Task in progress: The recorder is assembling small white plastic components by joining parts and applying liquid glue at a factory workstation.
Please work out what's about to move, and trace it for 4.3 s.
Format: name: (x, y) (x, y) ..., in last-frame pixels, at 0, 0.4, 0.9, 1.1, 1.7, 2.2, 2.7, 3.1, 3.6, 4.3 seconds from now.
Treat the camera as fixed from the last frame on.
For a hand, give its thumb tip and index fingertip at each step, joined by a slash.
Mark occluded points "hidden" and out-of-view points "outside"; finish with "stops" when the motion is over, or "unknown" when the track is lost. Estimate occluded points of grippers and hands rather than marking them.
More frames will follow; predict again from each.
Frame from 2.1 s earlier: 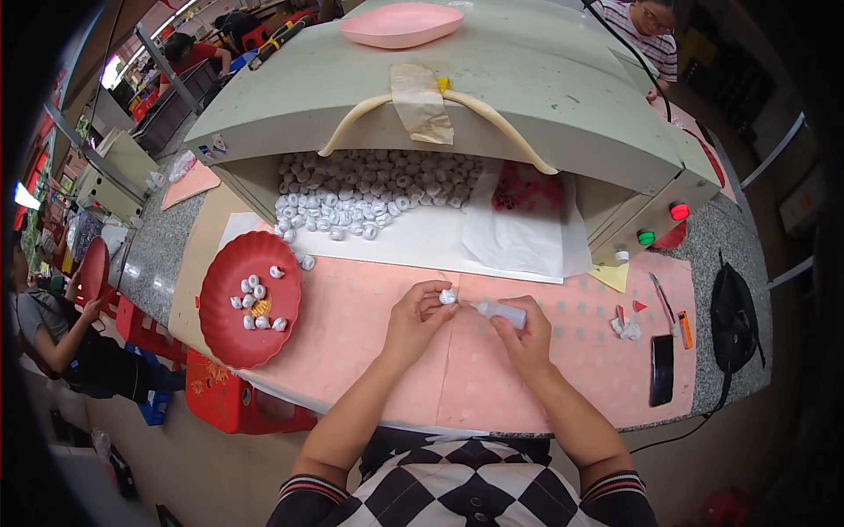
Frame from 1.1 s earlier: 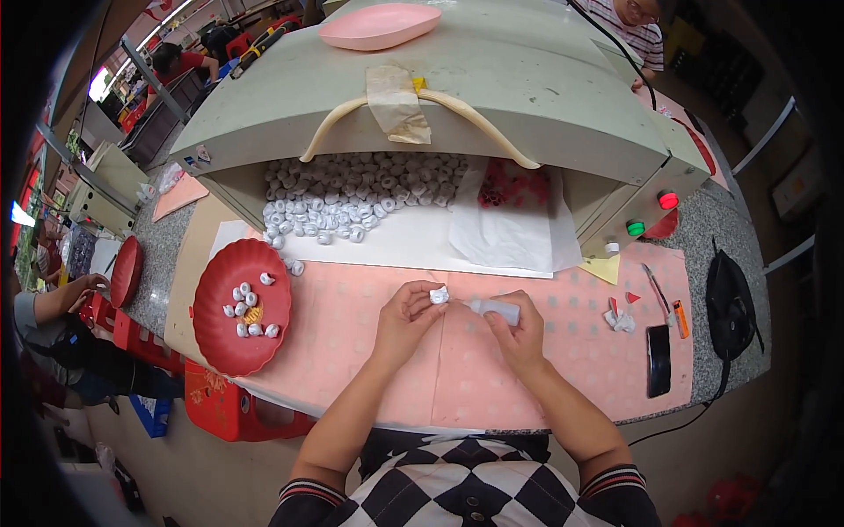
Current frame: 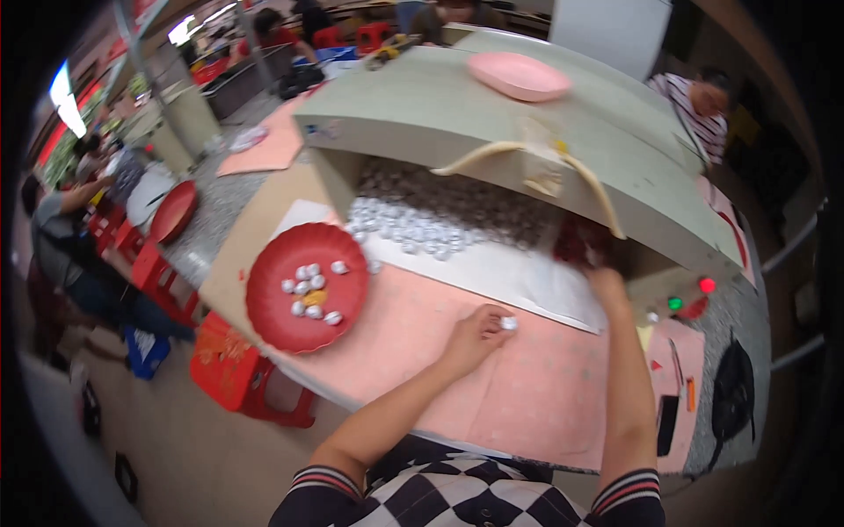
translucent glue bottle: (593, 260) (597, 259) (572, 341) (567, 346) (557, 346) (547, 346) (558, 346) (562, 346) (565, 346) (548, 344)
white plastic component: (508, 323) (523, 319) (519, 324) (522, 330) (520, 338) (518, 340) (535, 340) (538, 338) (541, 337) hidden
small dark red insert: hidden hidden (546, 333) (534, 340) (524, 343) hidden hidden hidden hidden hidden
left hand: (513, 335)/(513, 317) (526, 330)/(523, 313) (518, 338)/(524, 315) (520, 342)/(527, 320) (519, 349)/(530, 327) (515, 342)/(524, 329) (526, 341)/(538, 331) (530, 339)/(544, 330) (529, 339)/(544, 330) (382, 274)/(380, 254)
right hand: (586, 271)/(596, 249) (588, 263)/(594, 245) (550, 342)/(551, 335) (545, 347)/(544, 343) (533, 346)/(533, 346) (524, 349)/(528, 335) (532, 347)/(537, 337) (537, 345)/(541, 331) (540, 345)/(543, 331) (532, 343)/(541, 332)

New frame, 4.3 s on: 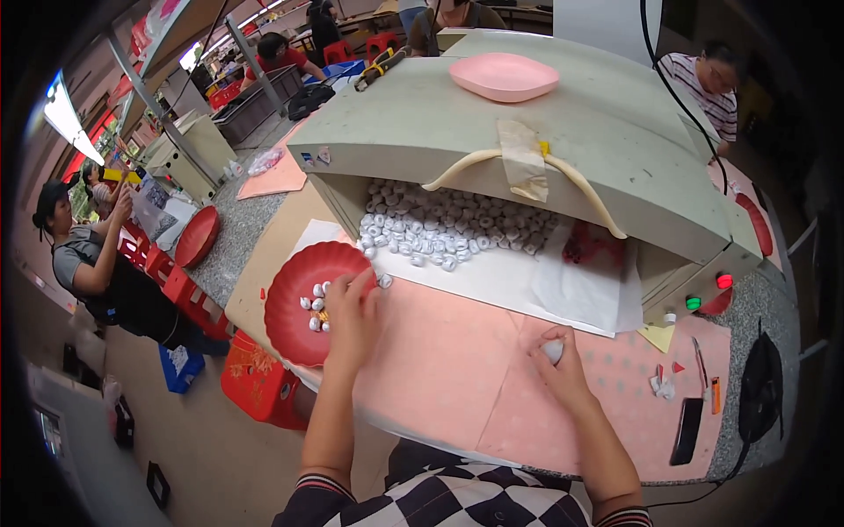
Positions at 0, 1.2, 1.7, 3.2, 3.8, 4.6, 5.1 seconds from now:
translucent glue bottle: (553, 350) (560, 353) (559, 352) (561, 348) (592, 251) (560, 340) (559, 337)
white plastic component: hidden (508, 331) (508, 331) (509, 326) (513, 324) (522, 329) (524, 337)
left hand: (378, 292)/(375, 273) (510, 342)/(509, 321) (509, 342)/(508, 322) (507, 338)/(506, 320) (514, 336)/(512, 318) (518, 341)/(523, 318) (517, 347)/(528, 325)
right hand: (536, 350)/(544, 339) (549, 354)/(558, 346) (546, 353)/(555, 346) (552, 346)/(560, 342) (585, 263)/(587, 240) (541, 339)/(539, 336) (535, 344)/(535, 342)

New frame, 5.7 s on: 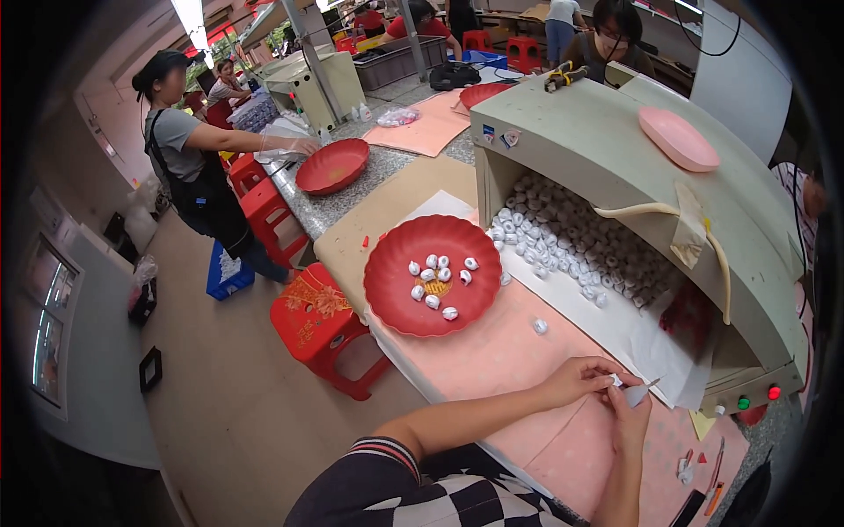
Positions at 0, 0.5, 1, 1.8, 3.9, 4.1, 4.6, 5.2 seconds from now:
translucent glue bottle: (636, 394) (636, 399) (630, 399) (620, 404) (626, 395) stops
white plastic component: (616, 379) (620, 382) (612, 381) hidden (460, 289) stops
white plastic component: (539, 325) (539, 325) (539, 325) (539, 325) hidden (594, 357) stops
left hand: (609, 380)/(619, 373) (612, 379)/(624, 372) (604, 380)/(614, 375) (494, 306)/(499, 287) unknown
right hand: (614, 386)/(618, 377) (617, 389)/(622, 378) (611, 390)/(614, 379) (602, 397)/(602, 385) (622, 392)/(626, 390) stops

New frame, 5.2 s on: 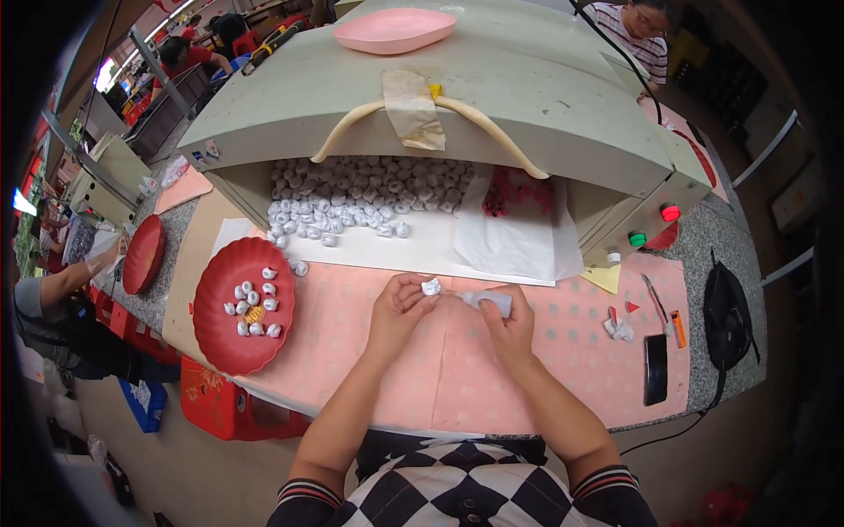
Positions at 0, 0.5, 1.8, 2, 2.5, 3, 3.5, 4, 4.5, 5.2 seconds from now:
translucent glue bottle: (491, 302) (490, 301) (503, 301) (507, 304) (480, 302) (502, 309) (494, 309) (489, 313) (505, 312) (506, 296)
white plastic component: (431, 287) (430, 285) (454, 290) (461, 298) (422, 271) (457, 301) (460, 301) (459, 308) (459, 305) (259, 318)
left hand: (433, 300)/(425, 282) (433, 297)/(423, 281) (455, 298)/(454, 280) (461, 305)/(461, 287) (421, 279)/(420, 260) (455, 312)/(459, 287) (454, 310)/(460, 289) (452, 313)/(460, 297) (440, 308)/(454, 293) (395, 242)/(396, 225)
right hand: (482, 302)/(487, 298) (481, 299)/(487, 297) (482, 297)/(481, 288) (487, 309)/(484, 303) (467, 307)/(470, 297) (477, 309)/(474, 306) (466, 312)/(470, 303) (461, 318)/(466, 302) (474, 308)/(472, 293) (491, 302)/(501, 294)

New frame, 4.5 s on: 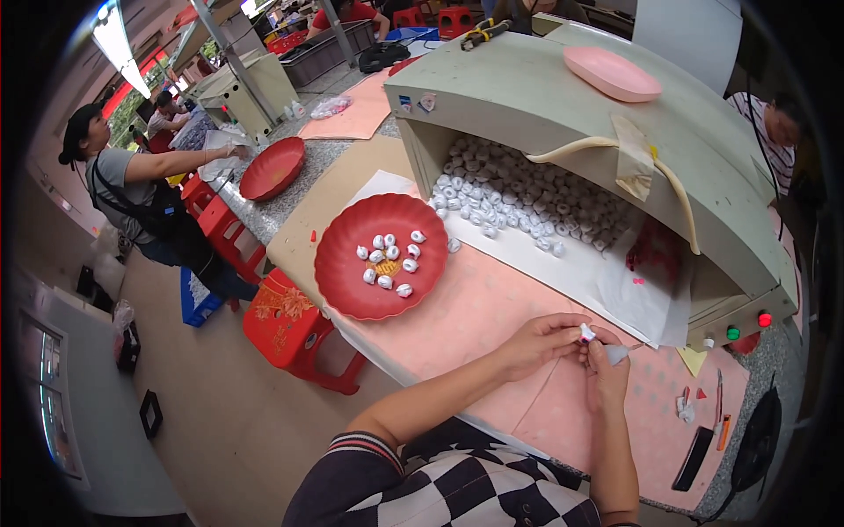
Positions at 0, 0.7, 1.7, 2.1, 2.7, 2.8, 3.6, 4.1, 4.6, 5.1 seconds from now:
translucent glue bottle: (615, 353) (615, 341) (606, 349) (604, 348) (607, 350) (608, 349) (616, 343) (642, 270) (612, 332) (606, 334)
white plastic component: (587, 332) (394, 273) stops
white plastic component: (543, 244) (546, 246) (561, 319) (563, 319) (563, 318) (562, 316) (563, 316) (572, 314) (575, 318) (574, 323)
left hand: (568, 329)/(582, 320) (542, 257)/(548, 242) (559, 330)/(563, 310) (561, 330)/(566, 311) (559, 329)/(563, 308) (559, 330)/(563, 308) (559, 328)/(564, 306) (567, 324)/(572, 303) (570, 329)/(576, 307) (569, 332)/(578, 315)
right hand: (592, 340)/(593, 327) (603, 341)/(612, 337) (598, 348)/(605, 344) (597, 347)/(604, 344) (598, 347)/(605, 344) (598, 346)/(606, 344) (610, 339)/(618, 336) (633, 278)/(643, 265) (592, 332)/(590, 328) (584, 333)/(583, 329)

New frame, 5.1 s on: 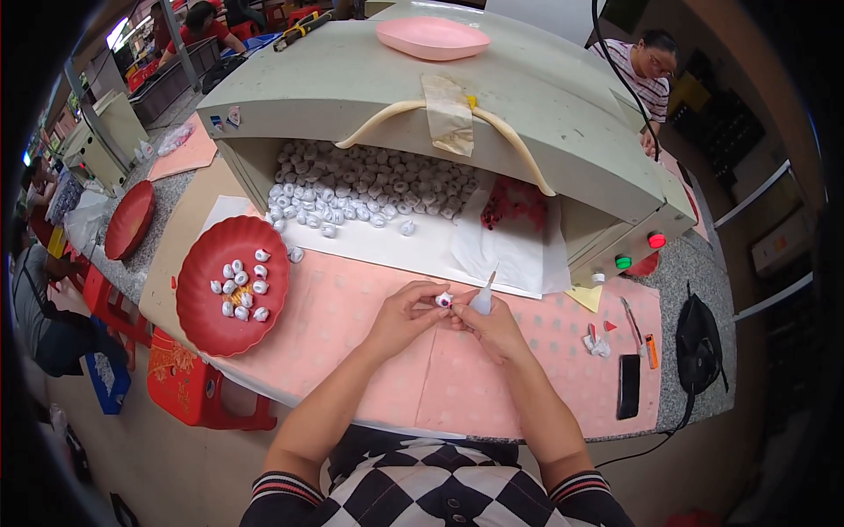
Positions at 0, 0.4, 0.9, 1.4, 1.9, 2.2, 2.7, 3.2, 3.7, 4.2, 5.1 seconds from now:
translucent glue bottle: (481, 300) (478, 305) (476, 309) (477, 316) (474, 316) (474, 316) (480, 314) (490, 311) (471, 310) (488, 296) (477, 305)
white plastic component: (443, 299) (445, 302) (444, 306) (443, 308) (438, 305) (438, 307) (447, 307) (407, 281) (272, 290) stops
white plastic component: (407, 227) (407, 227) (407, 227) (407, 227) (407, 227) (407, 227) (407, 227) (407, 227) (417, 258) (426, 288) (425, 286)
left hand: (440, 309)/(444, 290) (438, 307)/(445, 294) (436, 310)/(445, 296) (433, 312)/(442, 295) (431, 310)/(438, 294) (431, 311)/(438, 295) (436, 313)/(444, 297) (388, 292)/(392, 272) (407, 237)/(409, 215) (430, 295)/(432, 273) (426, 298)/(429, 270)
right hand: (457, 306)/(455, 302) (450, 311)/(451, 297) (447, 315)/(448, 300) (447, 317)/(449, 301) (445, 316)/(448, 300) (445, 317)/(447, 302) (450, 317)/(452, 301) (460, 309)/(453, 294) (451, 316)/(457, 300) (485, 295)/(485, 294) (466, 305)/(476, 300)

